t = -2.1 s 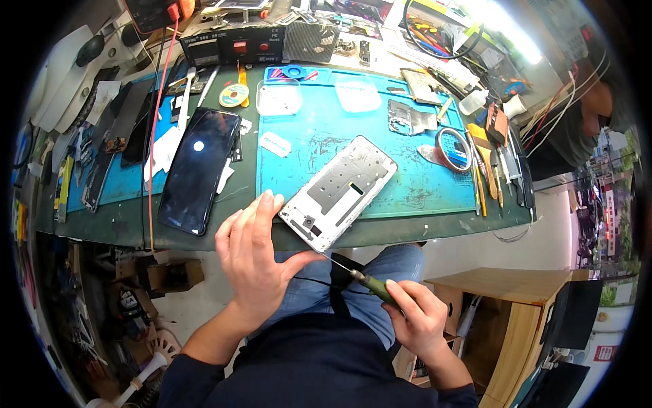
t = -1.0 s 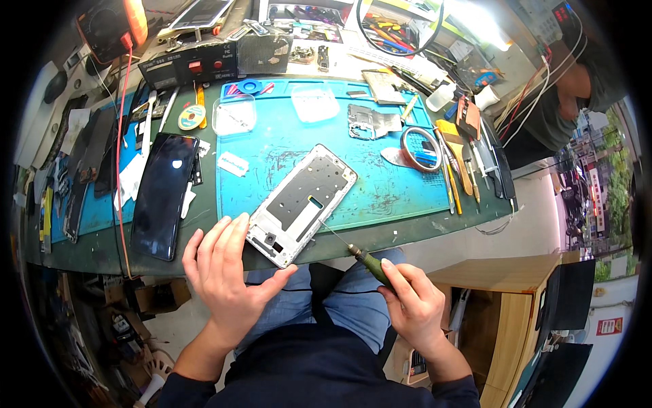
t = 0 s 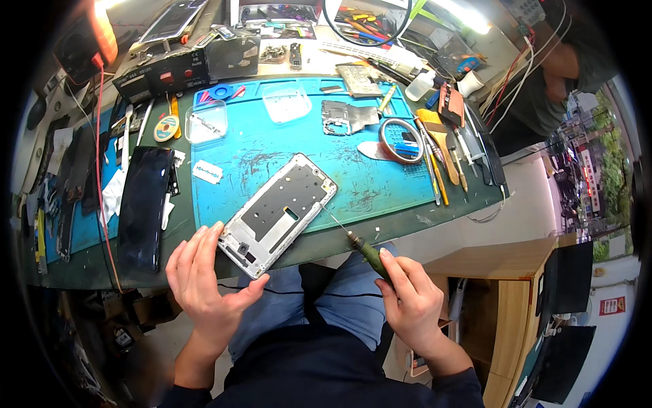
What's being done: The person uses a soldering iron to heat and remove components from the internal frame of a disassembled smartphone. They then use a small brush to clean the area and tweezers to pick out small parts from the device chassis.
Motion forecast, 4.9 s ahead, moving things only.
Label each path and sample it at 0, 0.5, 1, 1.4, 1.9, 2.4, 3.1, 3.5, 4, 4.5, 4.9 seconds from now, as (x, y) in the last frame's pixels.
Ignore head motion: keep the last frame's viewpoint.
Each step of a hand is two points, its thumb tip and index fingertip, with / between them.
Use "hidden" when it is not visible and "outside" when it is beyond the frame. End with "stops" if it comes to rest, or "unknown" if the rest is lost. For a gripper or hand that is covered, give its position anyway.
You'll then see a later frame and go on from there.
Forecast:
green corded rotary tool: (374, 258) (369, 262) (363, 266) (353, 277) (351, 280) (352, 280) (347, 285) (344, 287) (351, 283) (343, 289) (331, 322)

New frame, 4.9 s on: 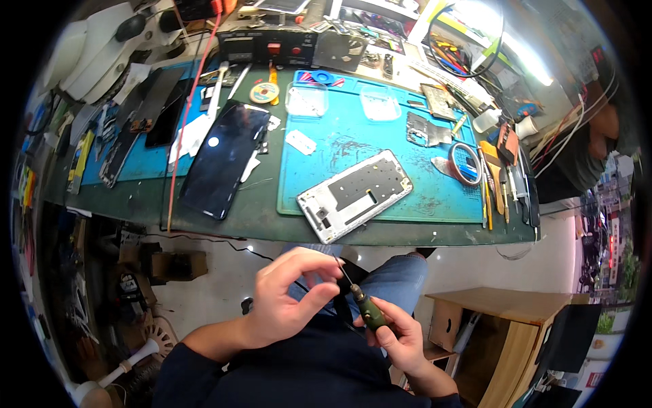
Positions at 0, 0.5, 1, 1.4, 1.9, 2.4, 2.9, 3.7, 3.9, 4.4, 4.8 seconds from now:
green corded rotary tool: (371, 312) (329, 344) (393, 311) (411, 276) (402, 275) (388, 288) (383, 291) (385, 293) (385, 293) (396, 291) (423, 260)
left hand: (339, 289)/(335, 261) (273, 297)/(268, 302) (272, 288)/(269, 295) (258, 296)/(255, 293) (331, 255)/(298, 189) (326, 252)/(295, 189) (326, 254)/(294, 185) (326, 250)/(295, 182) stops
right hand: (375, 332)/(368, 297) (341, 359)/(322, 327) (389, 327)/(391, 299) (412, 295)/(419, 267) (409, 293)/(409, 270) (396, 301)/(395, 279) (393, 307)/(389, 287) (398, 308)/(391, 289) (398, 308)/(393, 288) (403, 304)/(401, 285) (446, 279)/(432, 254)

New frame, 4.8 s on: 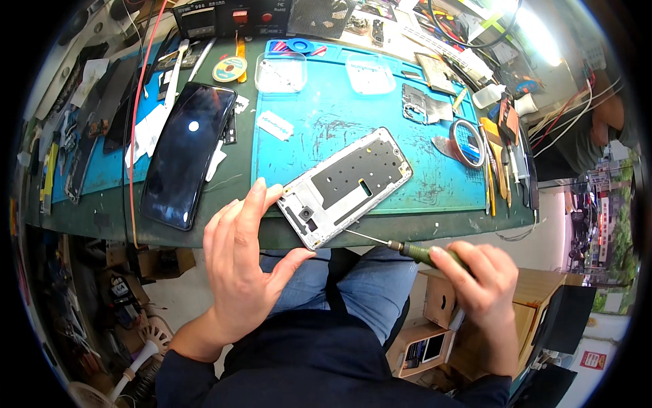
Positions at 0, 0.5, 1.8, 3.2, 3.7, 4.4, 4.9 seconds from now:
green corded rotary tool: (422, 254) (429, 221) (413, 223) (392, 273) (374, 300) (374, 295) (374, 292)
right hand: (446, 273)/(433, 250) (456, 224)/(433, 211) (438, 224)/(414, 210) (414, 289)/(399, 267) (394, 322)/(383, 301) (387, 320)/(384, 296) (384, 319)/(382, 293)

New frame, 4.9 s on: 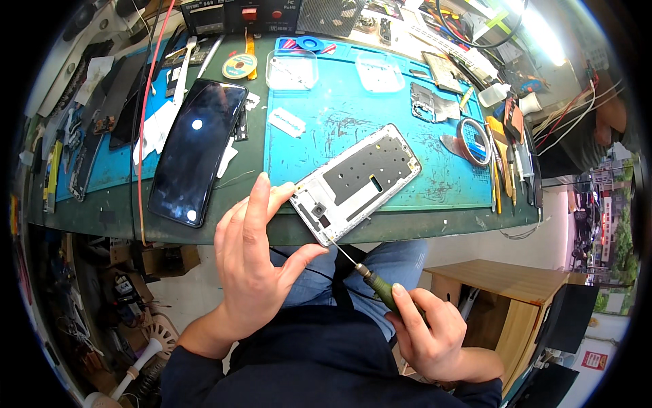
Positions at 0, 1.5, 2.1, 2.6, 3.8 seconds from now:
silver smartphone frame: hidden (347, 181) (353, 190) (363, 195) (363, 193)
green corded rotary tool: (383, 289) (474, 285) (438, 177) (426, 166) (408, 166)
right hand: (392, 315)/(392, 290) (462, 307)/(477, 266) (473, 193)/(449, 164) (465, 177)/(431, 151) (454, 176)/(412, 147)

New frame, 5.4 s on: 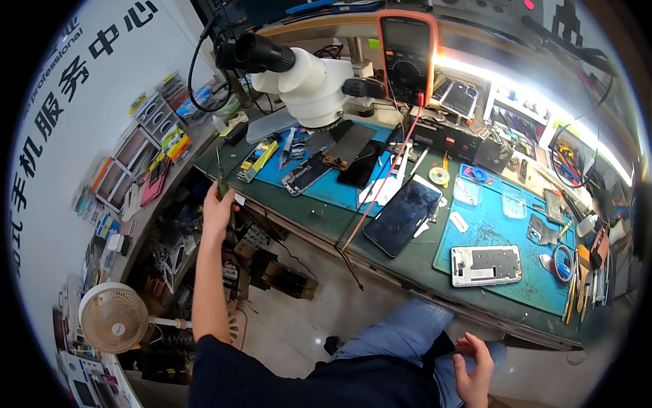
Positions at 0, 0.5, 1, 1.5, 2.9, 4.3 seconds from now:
silver smartphone frame: (486, 265) (486, 265) (486, 265) (486, 263) (494, 297) (493, 295)
gold-handled craft knife: (574, 295) (574, 295) (572, 290) (571, 286) (535, 310) (541, 288)
left hand: (232, 187)/(226, 180) (218, 148)/(212, 141) unknown
right hand: (454, 356)/(464, 333) (510, 349)/(527, 327) (561, 293)/(569, 281) (564, 312)/(568, 312) (513, 312)/(522, 293) (520, 293)/(520, 277)

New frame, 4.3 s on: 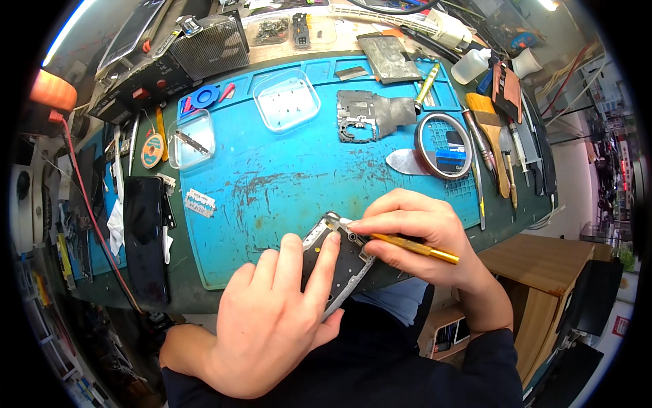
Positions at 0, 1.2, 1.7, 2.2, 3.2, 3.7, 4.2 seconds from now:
silver smartphone frame: (319, 277) (329, 277) (328, 277) (332, 278) (335, 282) (335, 282) (361, 292)
gold-handled craft knife: (404, 244) (431, 290) (433, 290) (432, 296) (420, 313) (415, 312) (433, 302)
left hand: (323, 316)/(333, 239) (326, 322)/(332, 240) (326, 321)/(333, 240) (330, 320)/(333, 239) (330, 317)/(326, 241) (333, 317)/(328, 240) (334, 292)/(337, 243)
right hand: (373, 245)/(357, 225) (402, 277)/(399, 267) (406, 276)/(402, 266) (403, 281)/(400, 274) (392, 292)/(392, 281) (389, 290)/(389, 277) (388, 290)/(401, 261)

